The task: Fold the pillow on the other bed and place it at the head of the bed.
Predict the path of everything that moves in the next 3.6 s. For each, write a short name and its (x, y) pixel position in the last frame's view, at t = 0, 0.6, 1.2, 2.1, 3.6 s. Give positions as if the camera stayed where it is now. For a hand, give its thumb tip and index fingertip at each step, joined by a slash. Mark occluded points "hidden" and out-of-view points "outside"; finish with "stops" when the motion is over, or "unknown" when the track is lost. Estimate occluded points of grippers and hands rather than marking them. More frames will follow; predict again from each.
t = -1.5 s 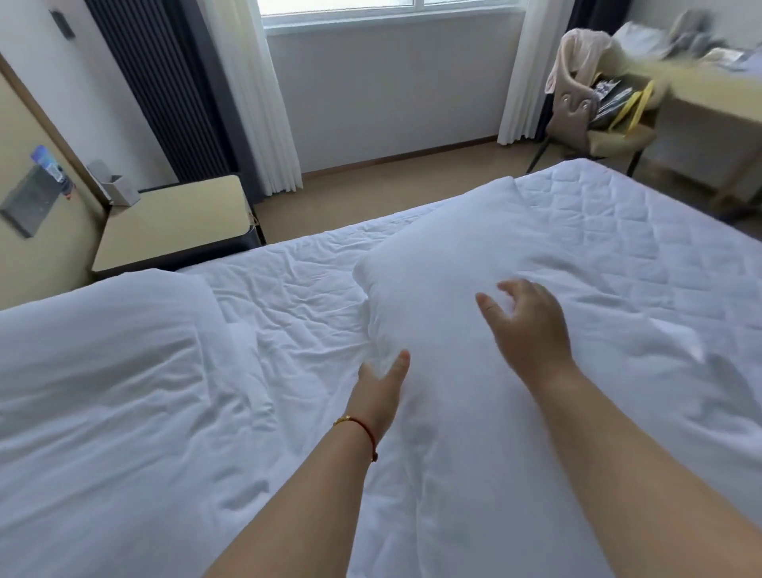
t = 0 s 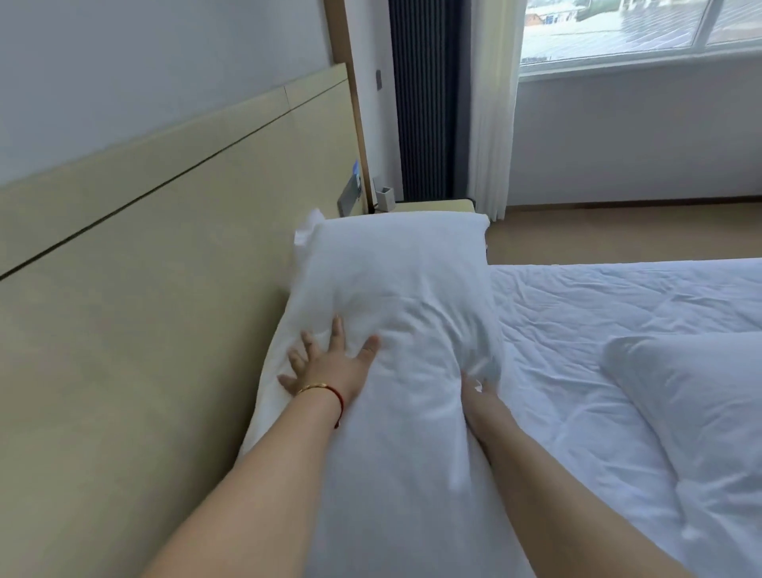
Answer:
wrinkled white pillow: (387, 381) (404, 373) (260, 347) stops
smooth white pillow: (708, 429) (708, 429) (708, 429) outside (392, 340)
left hand: (377, 334)/(336, 315) (425, 330)/(394, 313) outside/(674, 394) outside (367, 244)/(337, 217)
right hand: (456, 365)/(479, 372) (553, 390)/(548, 420) outside outside (421, 255)/(444, 235)

